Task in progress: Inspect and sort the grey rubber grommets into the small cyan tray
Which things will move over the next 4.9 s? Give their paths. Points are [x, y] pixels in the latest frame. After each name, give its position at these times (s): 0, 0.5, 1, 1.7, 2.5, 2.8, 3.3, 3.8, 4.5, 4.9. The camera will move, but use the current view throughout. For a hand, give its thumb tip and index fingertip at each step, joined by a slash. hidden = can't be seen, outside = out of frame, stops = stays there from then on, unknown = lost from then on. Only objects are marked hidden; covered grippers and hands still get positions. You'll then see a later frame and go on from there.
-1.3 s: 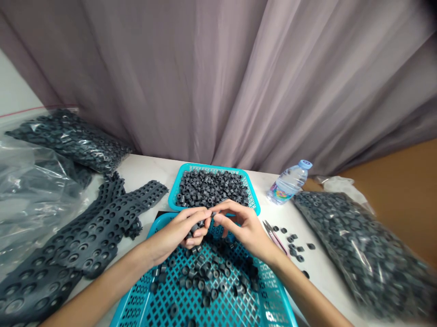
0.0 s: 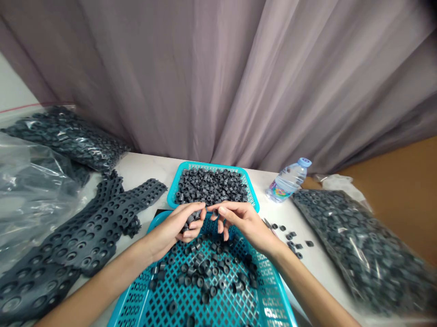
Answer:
handful of grey rubber grommets: [192, 220] [189, 215] [197, 224] [198, 229] [197, 226] [197, 226] [197, 231] [198, 222] stops
left hand: [206, 203]/[203, 219] [201, 200]/[199, 212] [211, 203]/[209, 226] [213, 208]/[211, 226] [211, 207]/[210, 225] [212, 206]/[209, 224] [217, 214]/[208, 226] [216, 218]/[215, 225] stops
right hand: [219, 208]/[206, 209] [220, 206]/[205, 219] [212, 216]/[205, 210] [214, 217]/[214, 221] [213, 220]/[211, 210] [214, 220]/[212, 212] [216, 218]/[214, 211] [216, 222]/[211, 209] [216, 221]/[212, 213] [216, 220]/[213, 214]

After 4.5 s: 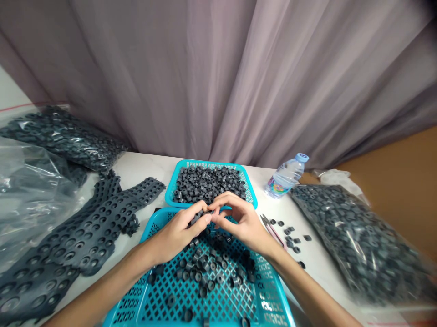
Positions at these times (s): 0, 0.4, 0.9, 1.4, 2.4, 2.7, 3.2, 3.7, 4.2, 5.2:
handful of grey rubber grommets: [197, 218] [197, 220] [195, 224] [192, 220] [194, 225] stops
left hand: [213, 215]/[208, 222] [213, 217]/[210, 223] [210, 210]/[207, 219] [205, 203]/[204, 215] [210, 206]/[207, 219] [212, 210]/[210, 224] [211, 207]/[208, 221] [211, 207]/[207, 219] [207, 209]/[203, 219] [209, 212]/[204, 222]
right hand: [212, 218]/[209, 210] [213, 217]/[210, 211] [217, 212]/[210, 216] [211, 216]/[207, 214] [215, 208]/[213, 210] [215, 207]/[211, 210] [214, 209]/[208, 207] [210, 216]/[206, 208] [210, 214]/[201, 205] [210, 213]/[203, 208]

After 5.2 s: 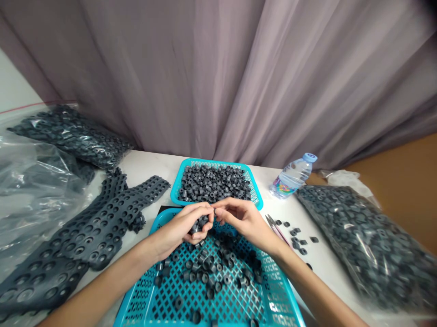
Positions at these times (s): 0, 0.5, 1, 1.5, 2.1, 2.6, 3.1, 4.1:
handful of grey rubber grommets: [199, 224] [195, 216] [195, 216] [192, 212] [191, 213] [201, 225] [201, 228] [200, 224]
left hand: [215, 211]/[211, 221] [208, 202]/[205, 211] [208, 200]/[205, 209] [205, 194]/[204, 205] [205, 195]/[204, 205] [214, 204]/[215, 221] [214, 210]/[216, 216] [216, 205]/[213, 222]
right hand: [217, 212]/[209, 207] [225, 202]/[215, 200] [223, 205]/[212, 205] [216, 221]/[210, 224] [211, 225]/[209, 231] [206, 241]/[199, 227] [210, 238]/[201, 236] [222, 208]/[218, 208]

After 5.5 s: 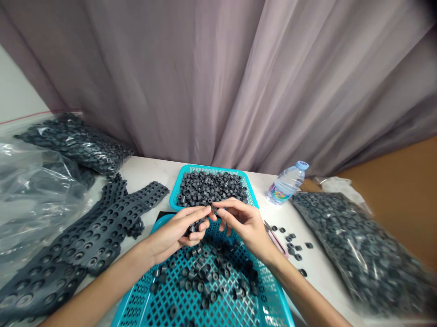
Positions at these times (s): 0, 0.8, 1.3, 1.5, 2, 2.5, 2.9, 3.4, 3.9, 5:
handful of grey rubber grommets: [195, 226] [197, 233] [197, 235] [197, 235] [197, 234] [197, 228] [196, 227] [195, 228] [196, 229] [195, 217]
left hand: [211, 208]/[214, 220] [215, 213]/[216, 227] [216, 214]/[215, 230] [216, 215]/[215, 231] [218, 215]/[216, 230] [213, 207]/[214, 222] [212, 206]/[213, 220] [212, 207]/[215, 220] [214, 209]/[216, 224] [212, 209]/[217, 205]
right hand: [220, 213]/[214, 205] [220, 216]/[215, 207] [219, 217]/[212, 207] [220, 216]/[212, 207] [220, 216]/[211, 206] [220, 213]/[216, 203] [218, 216]/[214, 206] [219, 214]/[213, 206] [220, 213]/[213, 209] [221, 211]/[220, 226]

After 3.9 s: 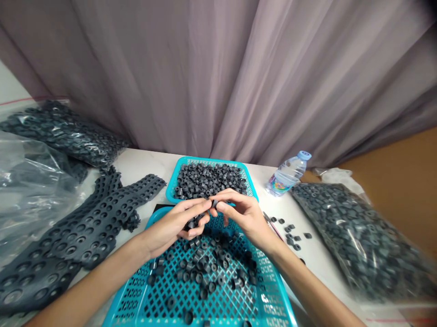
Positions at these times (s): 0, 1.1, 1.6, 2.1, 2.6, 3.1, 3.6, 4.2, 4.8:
handful of grey rubber grommets: [193, 222] [192, 209] [195, 214] [195, 213] [197, 213] [197, 213] [208, 225] [208, 224] [204, 221]
pink-handled snips: [270, 223] [270, 223] [270, 223] [270, 223] [270, 223] [270, 223] [275, 229] [278, 232] [281, 222]
large cyan basket: [201, 272] [201, 272] [201, 272] [201, 272] [201, 272] [201, 272] [229, 270] [209, 266] [209, 266]
grey rubber grommet: [214, 203] [215, 205] [215, 206] [216, 206] [217, 207] [217, 207] [227, 220] stops
left hand: [212, 201]/[215, 216] [209, 201]/[215, 197] [214, 208]/[220, 201] [212, 208]/[218, 201] [216, 210]/[219, 203] [215, 209]/[217, 204] [225, 221]/[227, 218] [227, 223]/[226, 223] [226, 219]/[226, 219]
right hand: [218, 205]/[211, 201] [220, 203]/[218, 218] [221, 204]/[224, 224] [219, 204]/[221, 217] [219, 203]/[223, 218] [224, 195]/[220, 214] [269, 183]/[270, 188] [276, 228]/[285, 230] [281, 218]/[284, 227]

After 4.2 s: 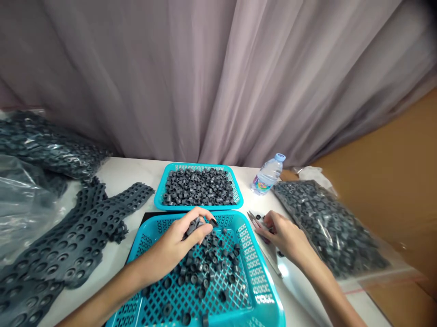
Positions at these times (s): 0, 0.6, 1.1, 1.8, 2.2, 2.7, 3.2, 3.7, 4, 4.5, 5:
handful of grey rubber grommets: [195, 226] [190, 223] [181, 214] [179, 219] [179, 223] [178, 223] [180, 223] stops
pink-handled snips: [262, 228] [263, 218] [218, 197] [219, 207] [219, 211] stops
grey rubber grommet: [213, 223] [212, 221] [204, 209] [206, 213] stops
left hand: [212, 224]/[212, 224] [209, 220]/[210, 220] [197, 208]/[202, 210] [202, 215]/[203, 213] [205, 215]/[205, 214] [204, 213]/[203, 213] [203, 215]/[203, 213] [204, 215]/[204, 213] [202, 215]/[205, 212] stops
right hand: [260, 224]/[267, 226] [263, 215]/[266, 223] [225, 193]/[218, 209] [227, 212]/[208, 208] [228, 217]/[207, 209] [227, 218]/[208, 208] [226, 215]/[206, 206] [226, 219]/[209, 210] stops

